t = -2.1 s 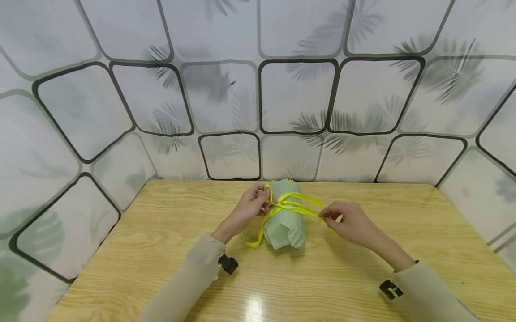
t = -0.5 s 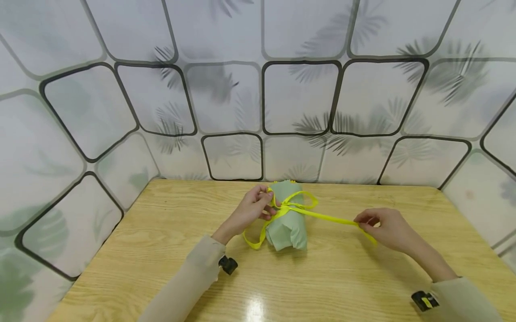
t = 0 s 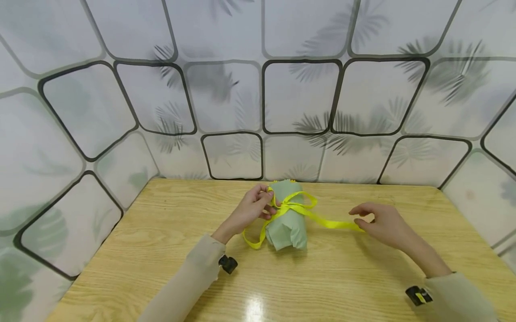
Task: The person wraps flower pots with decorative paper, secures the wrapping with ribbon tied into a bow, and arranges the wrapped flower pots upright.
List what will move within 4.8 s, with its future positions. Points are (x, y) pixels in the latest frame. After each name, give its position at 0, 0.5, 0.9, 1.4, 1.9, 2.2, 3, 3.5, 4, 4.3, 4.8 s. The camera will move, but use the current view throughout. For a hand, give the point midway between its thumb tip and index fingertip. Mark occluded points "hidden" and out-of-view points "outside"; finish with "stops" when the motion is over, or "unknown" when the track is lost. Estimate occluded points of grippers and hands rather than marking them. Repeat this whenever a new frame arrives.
left hand: (273, 194) (272, 195) (273, 194) (272, 195) (273, 195) (273, 195) (279, 189) (279, 191) (287, 194) (289, 194) (292, 198)
right hand: (351, 217) (297, 210) (297, 215) (306, 219) (318, 224) (327, 223) (303, 209) (301, 213) (302, 203) (298, 202) (299, 200)

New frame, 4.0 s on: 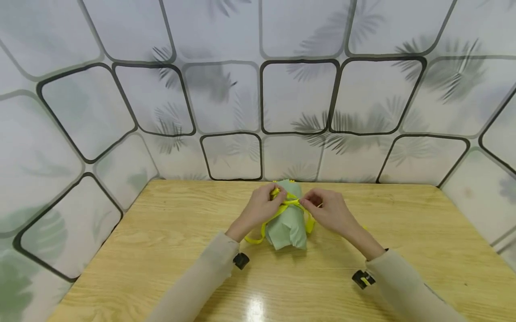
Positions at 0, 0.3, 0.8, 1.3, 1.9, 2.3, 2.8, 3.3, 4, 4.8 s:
left hand: (286, 194) (288, 193) (291, 198) (288, 195) (279, 191) (274, 193) (274, 196) (271, 195) (271, 177) (270, 190)
right hand: (301, 203) (297, 202) (298, 200) (294, 201) (300, 189) (314, 190) (322, 203) (325, 205) (315, 180) (315, 193)

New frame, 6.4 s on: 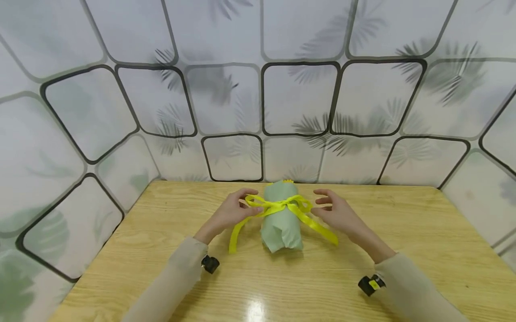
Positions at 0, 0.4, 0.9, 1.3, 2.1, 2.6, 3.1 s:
flower pot wrapped in green paper: (281, 217) (282, 217) (282, 217) (284, 213) (288, 198) (286, 204) (285, 204)
yellow ribbon: (285, 205) (284, 205) (284, 206) (285, 206) (287, 220) (285, 226) (286, 227)
left hand: (261, 201) (268, 208) (271, 217) (275, 214) (278, 209) (276, 214) (276, 214)
right hand: (311, 200) (295, 204) (291, 214) (292, 210) (298, 205) (297, 210) (298, 215)

